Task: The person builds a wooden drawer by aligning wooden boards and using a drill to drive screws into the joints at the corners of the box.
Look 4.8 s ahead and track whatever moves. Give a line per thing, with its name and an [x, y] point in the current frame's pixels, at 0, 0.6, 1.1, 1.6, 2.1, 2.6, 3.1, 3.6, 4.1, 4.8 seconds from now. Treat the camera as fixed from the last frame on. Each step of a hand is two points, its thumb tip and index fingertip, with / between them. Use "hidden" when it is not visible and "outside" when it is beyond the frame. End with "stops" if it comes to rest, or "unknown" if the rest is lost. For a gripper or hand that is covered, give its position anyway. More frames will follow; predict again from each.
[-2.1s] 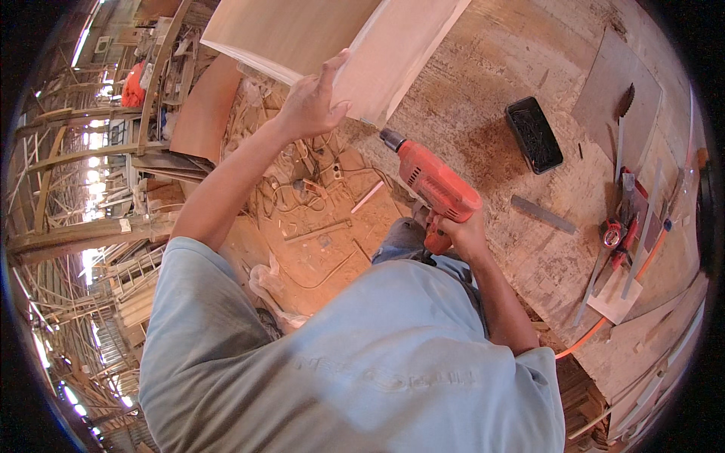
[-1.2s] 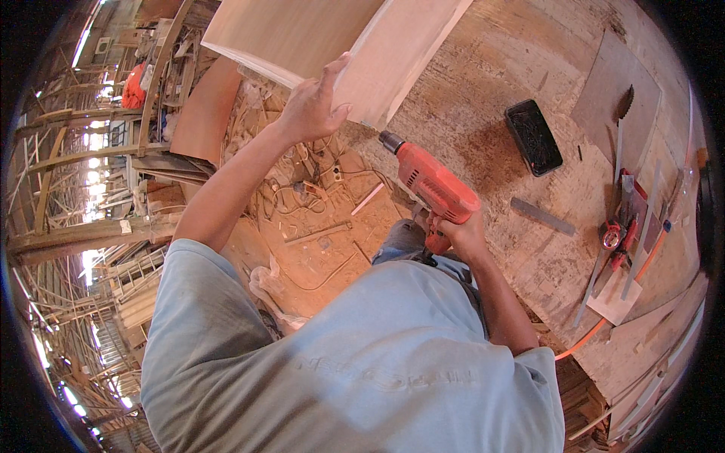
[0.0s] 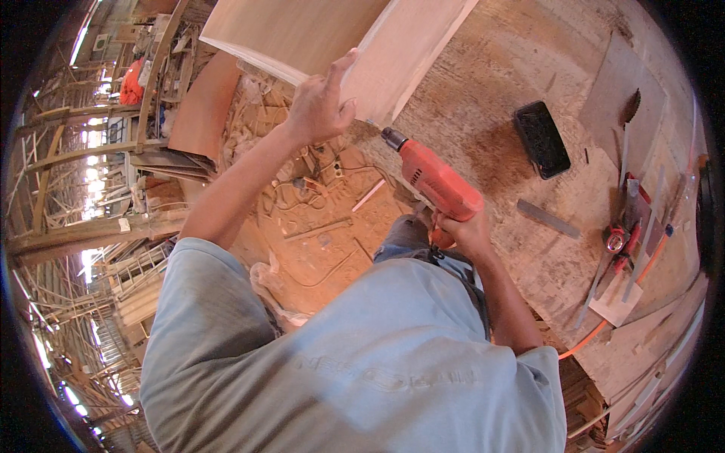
red electric drill: [438, 182] [435, 181] [433, 180] [432, 179] [434, 173] [563, 244] [557, 282] [562, 263] [558, 262] [565, 266]
left hand: [349, 99]/[352, 50] [348, 100]/[351, 49] [348, 100]/[351, 49] [348, 100]/[351, 50] [349, 101]/[346, 50] [510, 156]/[518, 152] [538, 131]/[535, 129] [539, 133]/[540, 130] [540, 135]/[537, 134] [541, 143]/[541, 139]
right hand: [439, 221]/[438, 200] [436, 213]/[438, 193] [432, 212]/[434, 193] [431, 213]/[433, 190] [439, 206]/[441, 185] [537, 275]/[553, 252] [528, 303]/[544, 288] [534, 292]/[552, 269] stops

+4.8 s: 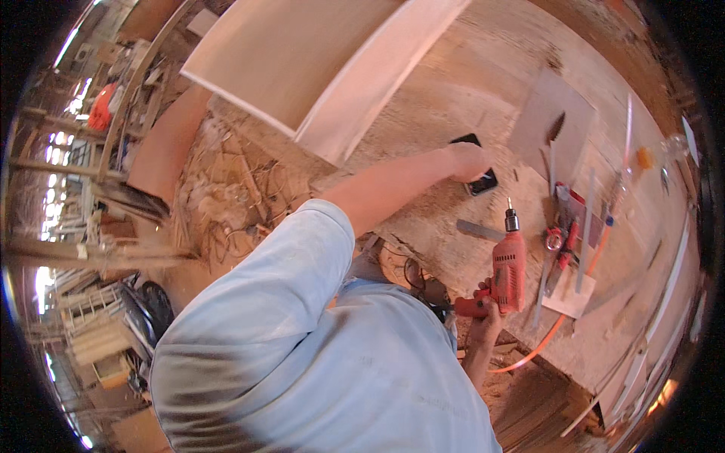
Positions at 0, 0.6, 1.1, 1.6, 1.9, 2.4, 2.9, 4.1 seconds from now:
red electric drill: [509, 271] [407, 230] [397, 230] [399, 232] [393, 223] [391, 220] stops
left hand: [473, 172]/[473, 169] [334, 181]/[337, 179] [333, 177]/[337, 177] [339, 179]/[340, 180] [341, 170]/[340, 171] stops
right hand: [484, 299]/[496, 280] [410, 265]/[407, 240] [402, 264]/[396, 240] [401, 263]/[399, 240] [392, 253]/[392, 233] stops

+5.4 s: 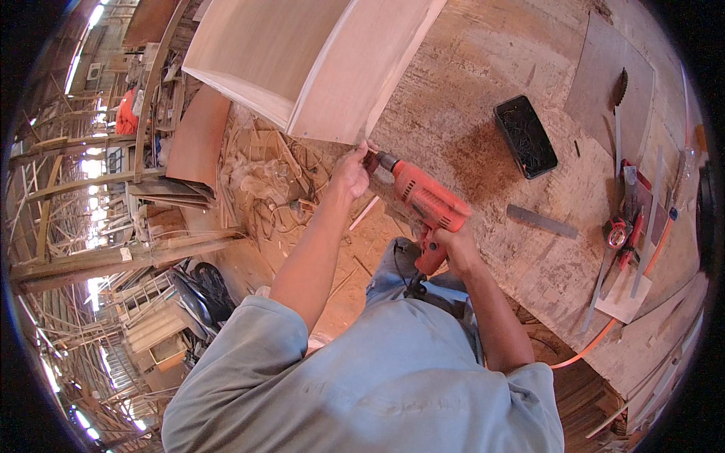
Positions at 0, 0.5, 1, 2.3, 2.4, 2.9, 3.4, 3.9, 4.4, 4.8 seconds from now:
left hand: [362, 140]/[371, 146] [364, 141]/[371, 144] [364, 143]/[370, 146] [308, 139]/[293, 112] stops

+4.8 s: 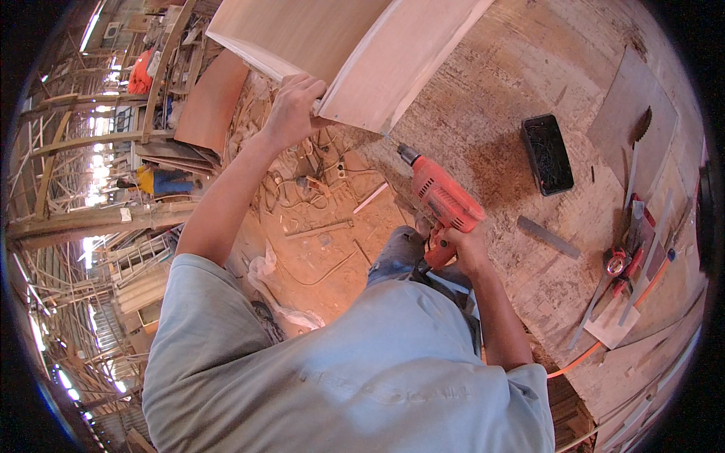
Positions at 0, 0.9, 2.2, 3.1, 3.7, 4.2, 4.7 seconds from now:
red electric drill: [446, 197] [446, 196] [445, 195] [442, 188] [439, 187] [435, 186] [439, 180]
right hand: [443, 234]/[441, 218] [441, 234]/[441, 218] [441, 232]/[437, 215] [437, 227]/[435, 207] [433, 225]/[434, 205] [432, 223]/[431, 203] [439, 211]/[439, 194]

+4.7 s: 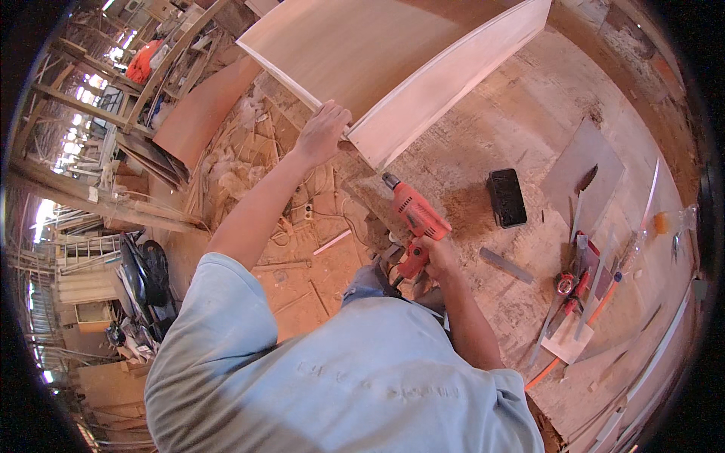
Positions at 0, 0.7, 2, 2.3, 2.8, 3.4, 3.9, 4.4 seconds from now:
red electric drill: [418, 215] [457, 225] [454, 222] [456, 222] [458, 238] [467, 234] [458, 228] [320, 237]
black tray of screws: [506, 198] [506, 198] [506, 198] [506, 198] [506, 198] [518, 192] [342, 247] [230, 285]
left hand: [354, 140]/[347, 120] [382, 165]/[367, 156] [368, 162]/[361, 157] [370, 166]/[364, 164] [489, 200]/[479, 187] [510, 194]/[499, 196] [342, 245]/[346, 239] [229, 290]/[234, 280]
right hand: [416, 241]/[416, 227] [454, 253]/[452, 238] [446, 250]/[443, 238] [449, 253]/[448, 241] [448, 256]/[447, 242] [462, 256]/[466, 236] [422, 242]/[426, 223] [319, 271]/[332, 246]

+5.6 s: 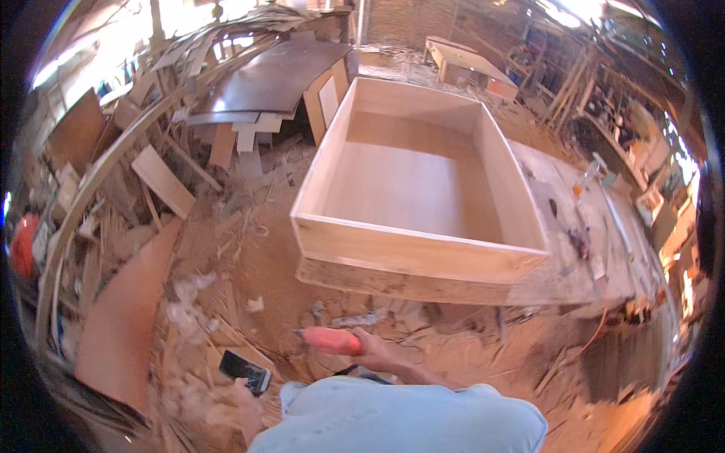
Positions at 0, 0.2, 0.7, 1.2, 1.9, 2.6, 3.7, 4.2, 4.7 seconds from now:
red electric drill: [331, 341] [292, 320] [236, 262] [267, 213] [269, 244] [274, 232] [267, 231] [221, 227] [238, 232]
black tray of screws: [245, 371] [199, 308] [204, 191] [309, 138] [381, 210] [378, 205] stops
small dark screw: hidden hidden hidden hidden hidden hidden [384, 154] [282, 206] [291, 217]
left hand: [244, 375]/[247, 373] [195, 317]/[199, 315] [197, 195]/[209, 187] [310, 141]/[327, 143] [391, 214]/[396, 225] [384, 218]/[387, 218] [370, 158]/[375, 163] [289, 198]/[286, 205] [296, 213]/[296, 220]
right hand: [350, 358]/[348, 336] [301, 340]/[307, 324] [240, 280]/[248, 268] [259, 224]/[278, 223] [249, 239]/[261, 253] [258, 219]/[261, 236] [275, 220]/[277, 237] [210, 207]/[213, 225] [220, 214]/[225, 230]

